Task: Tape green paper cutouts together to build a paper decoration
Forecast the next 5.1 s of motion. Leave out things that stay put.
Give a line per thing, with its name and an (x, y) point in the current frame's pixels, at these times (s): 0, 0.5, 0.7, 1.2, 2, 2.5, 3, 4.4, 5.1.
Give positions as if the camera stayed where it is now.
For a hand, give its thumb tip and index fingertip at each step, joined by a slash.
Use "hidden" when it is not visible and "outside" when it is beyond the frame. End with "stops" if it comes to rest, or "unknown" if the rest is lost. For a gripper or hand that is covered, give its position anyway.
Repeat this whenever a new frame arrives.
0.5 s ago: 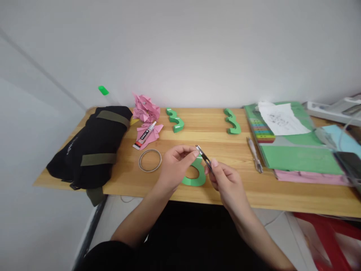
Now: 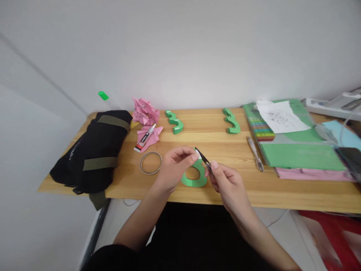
blue-handled thread snips: (205, 160) (213, 169) (216, 170) (213, 167) (237, 163) stops
small white tape strip: (199, 154) (201, 160) (205, 163) (203, 160) (207, 174) (209, 175) (202, 172) (203, 172) (203, 175)
small white tape strip: hidden (194, 138) (196, 137) (196, 140) (195, 159) (198, 160) hidden hidden hidden
left hand: (203, 157)/(197, 158) (198, 150)/(194, 140) (203, 158)/(196, 139) (199, 157)/(195, 140) (200, 177)/(195, 162) (200, 180)/(202, 161) (200, 180)/(199, 160) (196, 182)/(203, 167) (198, 180)/(201, 161)
right hand: (211, 161)/(206, 179) (215, 171)/(210, 174) (217, 173)/(215, 173) (215, 170)/(217, 169) (219, 172)/(216, 169) (211, 172)/(213, 180) (203, 171)/(206, 179) (208, 173)/(216, 178) (205, 178)/(201, 175)

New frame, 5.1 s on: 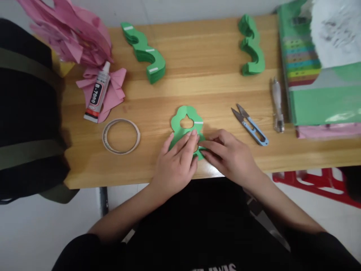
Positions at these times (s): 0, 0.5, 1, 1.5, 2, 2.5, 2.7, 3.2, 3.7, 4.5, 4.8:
left hand: (195, 154)/(200, 130) (198, 154)/(198, 127) (199, 155)/(198, 129) (203, 160)/(196, 125) (204, 160)/(200, 128) (204, 159)/(200, 128) (204, 155)/(203, 128) (203, 151)/(208, 126) (201, 150)/(206, 129) (201, 151)/(209, 126) (204, 152)/(208, 126)
right hand: (204, 150)/(198, 146) (206, 150)/(206, 149) (222, 147)/(223, 148) (212, 161)/(207, 143) (212, 163)/(206, 145) (212, 164)/(206, 146) (212, 164)/(205, 145) (213, 164)/(208, 146) (212, 164)/(205, 145) (213, 167)/(204, 152) (218, 163)/(214, 146)

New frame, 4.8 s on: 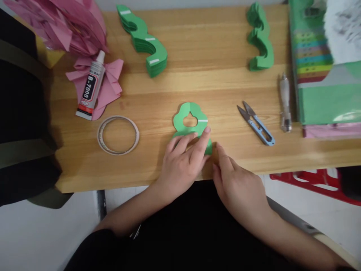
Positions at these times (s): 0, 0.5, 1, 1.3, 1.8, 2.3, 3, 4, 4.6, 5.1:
small white tape strip: hidden hidden hidden hidden hidden hidden hidden (189, 78) (198, 90) (197, 91)
left hand: (208, 153)/(216, 125) (208, 152)/(214, 127) (206, 151)/(215, 128) (206, 152)/(216, 129) (206, 151)/(214, 124) (206, 152)/(212, 128) (203, 157)/(211, 127) (192, 117)/(192, 79) (202, 127)/(205, 86) (201, 126)/(199, 90)
right hand: (223, 164)/(218, 146) (221, 163)/(217, 146) (222, 165)/(215, 147) (226, 166)/(214, 148) (215, 168)/(207, 153) (215, 170)/(206, 152) (227, 172)/(207, 159) unknown

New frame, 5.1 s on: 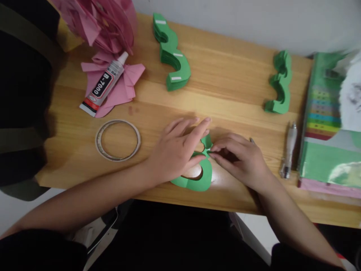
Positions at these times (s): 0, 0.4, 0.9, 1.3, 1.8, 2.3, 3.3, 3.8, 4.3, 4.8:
green figure-eight paper cutout stack: (196, 161) (197, 160) (199, 170) (198, 175) (203, 171) (202, 168) (200, 167) (197, 170) (197, 172) (199, 172)
small white tape strip: (209, 119) (213, 124) (216, 128) (212, 126) (212, 125) (213, 126) (214, 131) (211, 134) (211, 127) (214, 133)
left hand: (204, 152)/(212, 121) (204, 154)/(215, 125) (196, 152)/(217, 131) (187, 148)/(214, 130) (191, 146)/(214, 130) (195, 147)/(215, 129) (200, 147)/(214, 134) (200, 146)/(212, 138) (198, 149)/(212, 131) (195, 156)/(224, 135)
right hand: (211, 153)/(211, 152) (219, 153)/(220, 155) (230, 148)/(228, 142) outside outside (210, 156)/(207, 145) (210, 155)/(206, 149) (208, 154)/(206, 150) (207, 157)/(205, 153) (209, 163)/(206, 153)

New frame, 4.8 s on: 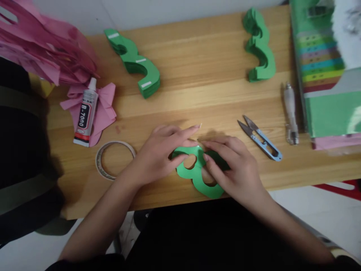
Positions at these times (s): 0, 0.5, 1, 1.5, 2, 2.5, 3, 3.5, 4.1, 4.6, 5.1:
green figure-eight paper cutout stack: (199, 168) (198, 170) (198, 172) (197, 171) (196, 173) (197, 171) (197, 173) (199, 175) (202, 163) (202, 158) (203, 157)
small white tape strip: (200, 125) (202, 132) (200, 128) (199, 129) (198, 129) (198, 129) (199, 127) (186, 116) (155, 159) (199, 174) (201, 174)
left hand: (191, 153)/(209, 125) (190, 152)/(208, 136) (189, 148)/(202, 132) (189, 146)/(200, 132) (189, 145)/(200, 132) (190, 143)/(198, 131) (188, 144)/(198, 131) (177, 139)/(185, 121) (172, 181)/(162, 161) (191, 203)/(198, 175) (190, 203)/(201, 174)
right hand: (207, 155)/(201, 146) (205, 155)/(199, 148) (203, 155)/(198, 151) (202, 156)/(197, 151) (202, 161)/(192, 164) (208, 156)/(196, 150) (214, 172)/(194, 158) (215, 197)/(214, 177) (229, 181)/(231, 171) (223, 195)/(215, 187) (217, 195)/(214, 171)

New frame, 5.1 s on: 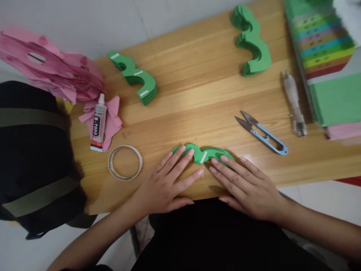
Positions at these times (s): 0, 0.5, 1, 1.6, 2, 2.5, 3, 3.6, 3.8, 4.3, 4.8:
green figure-eight paper cutout stack: (203, 155) (203, 155) (203, 154) (203, 153) (203, 153) (202, 156) (213, 162) (224, 213) (241, 229) hidden hidden
small white tape strip: (202, 172) (205, 172) (200, 163) (200, 162) (209, 165) (160, 135) (163, 158) (170, 171) hidden hidden hidden
left hand: (194, 201)/(202, 172) (196, 202)/(204, 170) (198, 203)/(200, 162) (200, 201)/(200, 161) (202, 198)/(207, 164) (188, 174)/(162, 140) (189, 183)/(166, 158) (251, 248)/(171, 150) unknown
right hand: (219, 192)/(212, 168) (216, 192)/(213, 162) (216, 190)/(214, 157) (212, 197)/(213, 157) (213, 196)/(217, 152) (222, 168)/(220, 136) (217, 168)/(216, 154) (229, 243)/(262, 236) (249, 254)/(262, 210) unknown

